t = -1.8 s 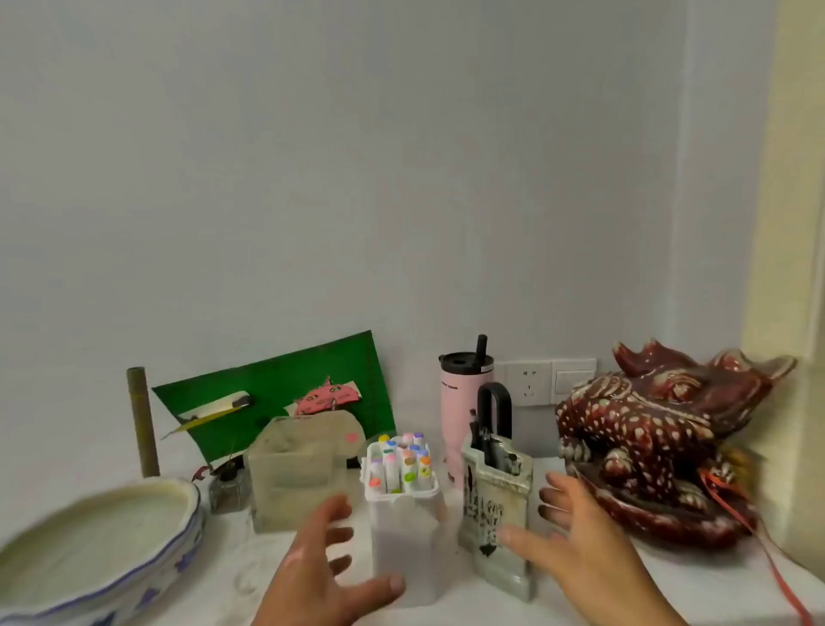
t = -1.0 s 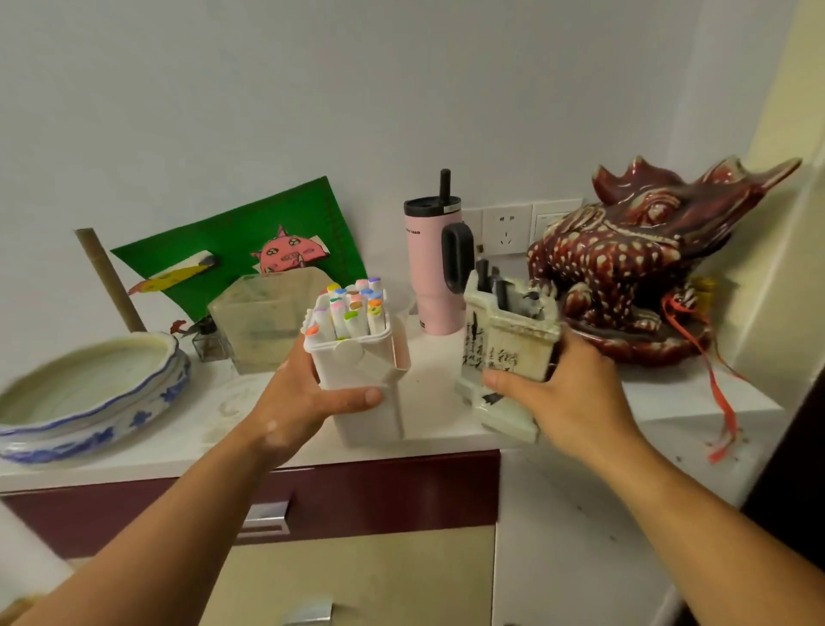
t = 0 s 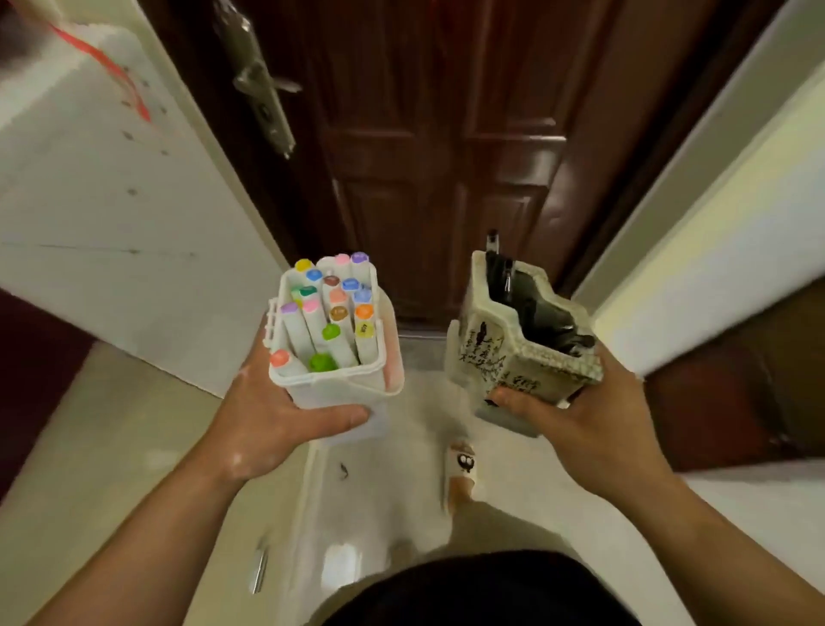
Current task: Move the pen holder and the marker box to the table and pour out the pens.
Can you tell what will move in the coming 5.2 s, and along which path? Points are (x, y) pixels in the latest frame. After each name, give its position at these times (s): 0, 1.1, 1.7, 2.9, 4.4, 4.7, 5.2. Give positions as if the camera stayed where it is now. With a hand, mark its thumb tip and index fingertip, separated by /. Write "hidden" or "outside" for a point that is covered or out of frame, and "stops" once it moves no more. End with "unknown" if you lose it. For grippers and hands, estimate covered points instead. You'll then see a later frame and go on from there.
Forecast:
white plastic marker box: (338, 374) outside outside outside outside outside outside
ceramic pen holder with calligraphy: (518, 348) outside outside outside outside outside outside
bunch of white colored markers: (329, 310) outside outside outside outside outside outside
bunch of black pens: (522, 294) hidden hidden outside outside outside outside
left hand: (366, 416)/(342, 324) outside outside outside outside outside outside
right hand: (496, 406)/(521, 336) outside outside outside outside outside outside

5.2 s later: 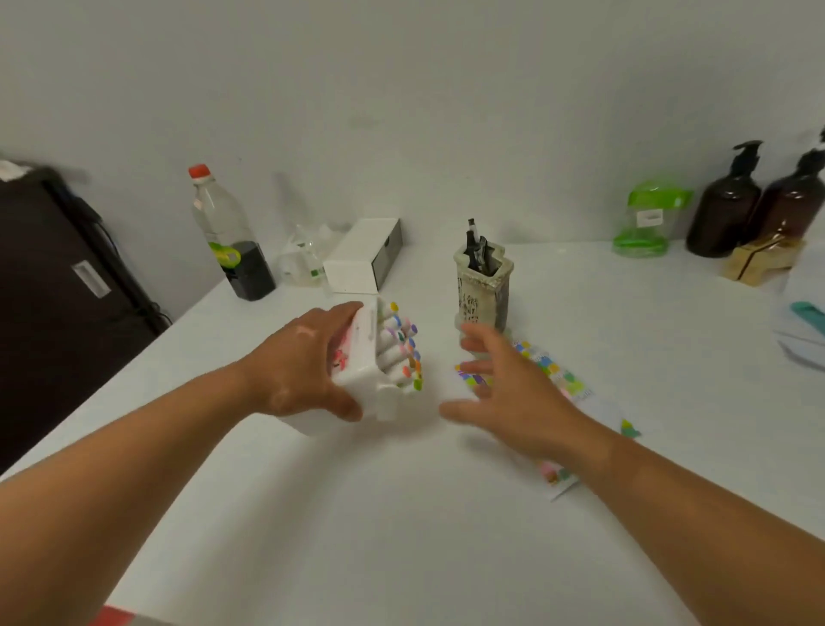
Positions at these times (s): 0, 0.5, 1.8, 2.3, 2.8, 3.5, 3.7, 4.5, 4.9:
white plastic marker box: (346, 372) (357, 368) (293, 365) (284, 306) (313, 284) stops
ceramic pen holder with calligraphy: (483, 292) (483, 292) (483, 292) (483, 292) (483, 292) (483, 292) (483, 292) (521, 320) (477, 429)
bunch of white colored markers: (398, 348) (408, 399) (372, 397) (359, 392) (349, 388) (391, 380) (397, 368) (393, 359) (415, 359)
bunch of black pens: (480, 252) (480, 252) (480, 252) (480, 252) (480, 252) (480, 252) (480, 252) (533, 250) (487, 352)
left hand: (365, 418)/(368, 308) (329, 392)/(402, 311) (302, 412)/(314, 307) (302, 310)/(244, 254) (320, 286)/(272, 247) (406, 430)/(412, 362) (416, 407)/(414, 346) (418, 400)/(406, 340) (393, 413)/(380, 369)
right hand: (436, 411)/(459, 330) (375, 443)/(433, 346) (379, 435)/(390, 371) (371, 434)/(381, 370) (359, 427)/(363, 355) (490, 346)/(502, 334) (490, 321)/(525, 287) (503, 328)/(533, 296) (457, 445)/(486, 391)

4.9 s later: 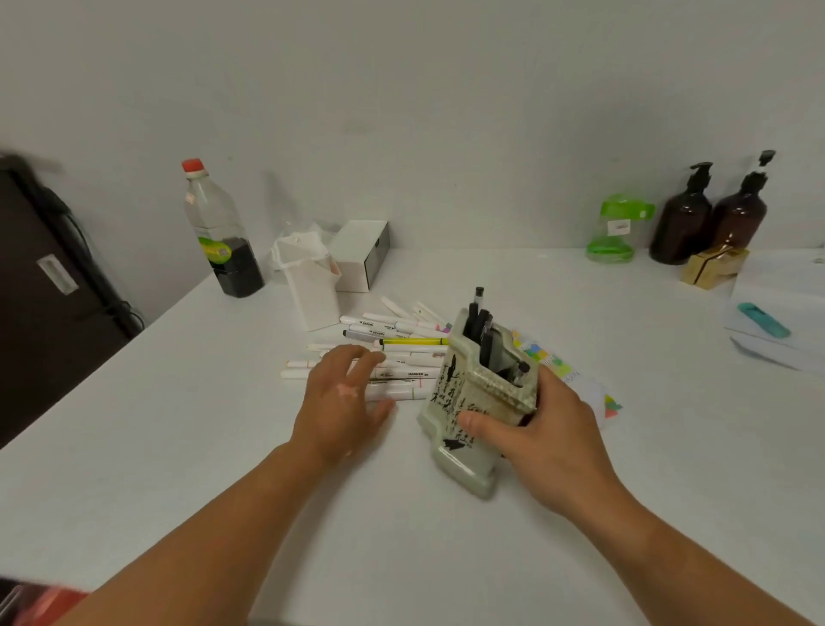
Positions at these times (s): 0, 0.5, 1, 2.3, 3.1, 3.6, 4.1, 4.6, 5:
ceramic pen holder with calligraphy: (480, 407) (405, 404) (383, 409) (308, 401) (213, 343) (271, 360) (301, 372) (316, 398) (312, 399)
bunch of black pens: (490, 336) (446, 358) (426, 431) (439, 432) (444, 426) (473, 421) stops
black gel pen: hidden hidden hidden hidden (378, 445) (375, 497) stops
left hand: (393, 400)/(380, 358) (422, 490)/(412, 318) (335, 448)/(437, 352) (287, 460)/(346, 337) (267, 353)/(173, 293) (315, 405)/(243, 293) (329, 419)/(289, 305) (299, 469)/(351, 335) (294, 462)/(362, 332)
right hand: (462, 421)/(487, 373) (382, 444)/(390, 398) (385, 467)/(432, 360) (362, 441)/(372, 394) (370, 449)/(368, 417) (375, 410)/(370, 390) (345, 409)/(299, 396) (339, 470)/(316, 431) (365, 420)/(343, 422)

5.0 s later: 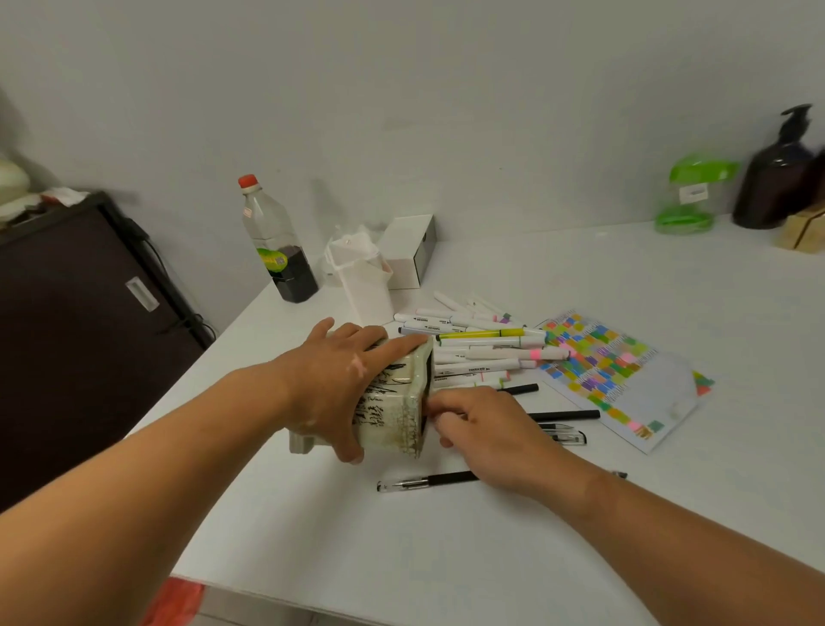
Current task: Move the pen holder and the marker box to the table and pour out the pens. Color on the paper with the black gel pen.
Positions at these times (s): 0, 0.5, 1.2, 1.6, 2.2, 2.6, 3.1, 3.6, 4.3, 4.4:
ceramic pen holder with calligraphy: (379, 398) (390, 404) (394, 401) (370, 399) (318, 343) (311, 331) (304, 328) stops
bunch of black pens: (548, 418) (548, 418) (548, 418) (548, 418) (548, 418) (490, 415) (474, 400) (517, 393) (553, 371) (553, 371)
grey retractable gel pen: hidden hidden hidden (474, 383) (498, 503) (480, 470) (472, 429) (482, 410) (488, 394) (493, 398)
black gel pen: (441, 480) (441, 480) (441, 480) (441, 480) (441, 480) (433, 473) (441, 427) (438, 414) (444, 397) (444, 397)
paper with colorful squares: (619, 377) (619, 377) (619, 377) (619, 377) (619, 377) (619, 377) (619, 377) (665, 391) (686, 452) (687, 454)
left hand: (366, 460)/(422, 328) (379, 462)/(435, 338) (381, 457)/(440, 331) (373, 457)/(403, 323) (367, 356)/(269, 307) (341, 325)/(256, 308) (374, 367)/(322, 333) (523, 405)/(499, 357) (504, 400)/(494, 392) (504, 401)/(500, 394)
right hand: (433, 417)/(410, 419) (430, 420)/(424, 421) (434, 408)/(426, 400) (486, 392)/(486, 383) (524, 518)/(529, 503) (476, 487)/(473, 461) (463, 431)/(463, 411) (652, 444)/(647, 428) (678, 488)/(665, 456) (685, 473)/(675, 447)

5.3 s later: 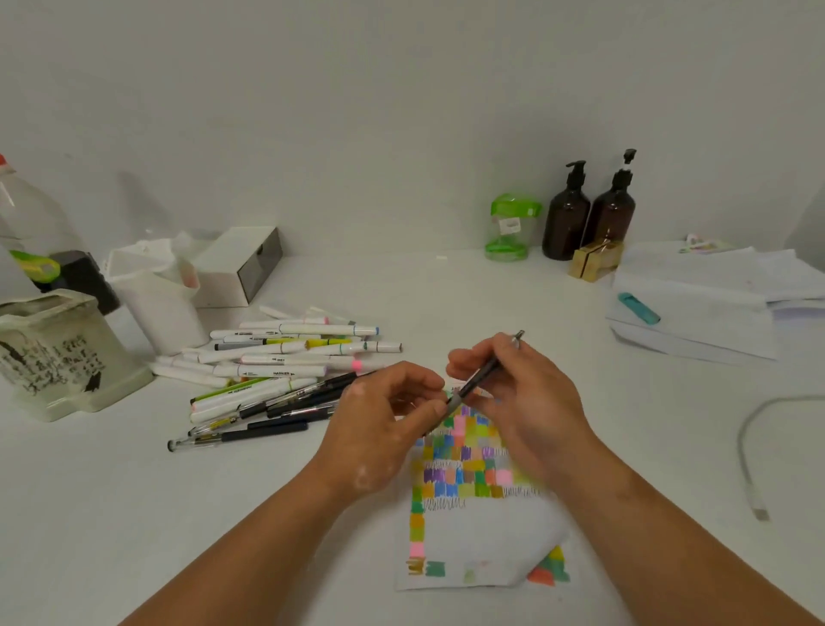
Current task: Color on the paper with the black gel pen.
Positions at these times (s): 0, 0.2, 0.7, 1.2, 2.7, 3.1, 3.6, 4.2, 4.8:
grey retractable gel pen: (474, 381) (536, 367) (548, 393) (543, 374) (522, 398) (525, 397) (607, 360) (612, 360) (540, 387)
paper with colorful squares: (480, 497) (481, 484) (481, 444) (467, 426) (461, 422) stops
left hand: (442, 405)/(445, 388) (457, 481)/(449, 426) (480, 501)/(462, 408) (474, 472)/(456, 405) (473, 475)/(457, 404) (472, 474)/(457, 403) (467, 476)/(456, 407) (467, 477)/(455, 408) (435, 434)/(435, 416)
right hand: (497, 337)/(468, 357) (587, 308)/(548, 333) (584, 326)/(575, 369) (553, 315)/(516, 361) (479, 425)/(477, 430) (483, 424)/(482, 431) (587, 324)/(563, 322) (624, 317)/(594, 338) (522, 371)/(536, 363)

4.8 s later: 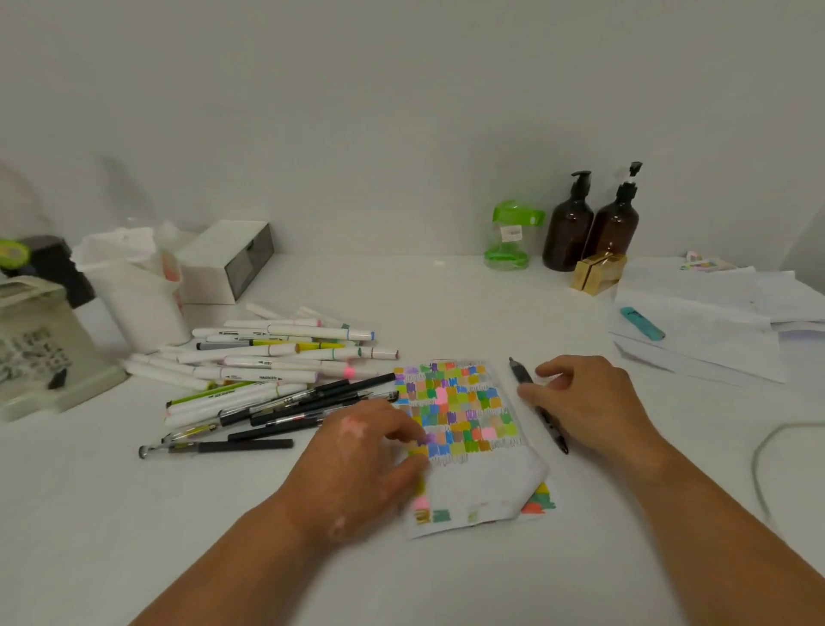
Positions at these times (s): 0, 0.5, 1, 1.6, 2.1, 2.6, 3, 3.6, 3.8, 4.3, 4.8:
grey retractable gel pen: (539, 405) (523, 384) (523, 384) (523, 384) (523, 384) (523, 384) (523, 384) (523, 384) (523, 384) (523, 384) hidden
black gel pen: (217, 447) (200, 462) (435, 394) (499, 390) (484, 403) (519, 397) (510, 406) (510, 405) (513, 404) (548, 372) (527, 374)
left hand: (427, 454)/(428, 433) (225, 466)/(246, 453) (426, 361)/(441, 353) (451, 417)/(462, 393) (461, 415)/(457, 422) (466, 488)/(449, 418) (461, 481)/(443, 412) (461, 481)/(441, 416) (461, 482)/(441, 412) (408, 391)/(420, 395) (428, 397)/(442, 392)
right hand: (519, 386)/(535, 379) (503, 390)/(511, 389) (466, 425)/(455, 422) (476, 391)/(471, 393) (451, 401)/(461, 415) (469, 416)/(469, 423) (464, 426)/(464, 431) (462, 421)/(464, 428) (465, 421)/(467, 428) (511, 375)/(502, 374) (490, 378)/(488, 381)

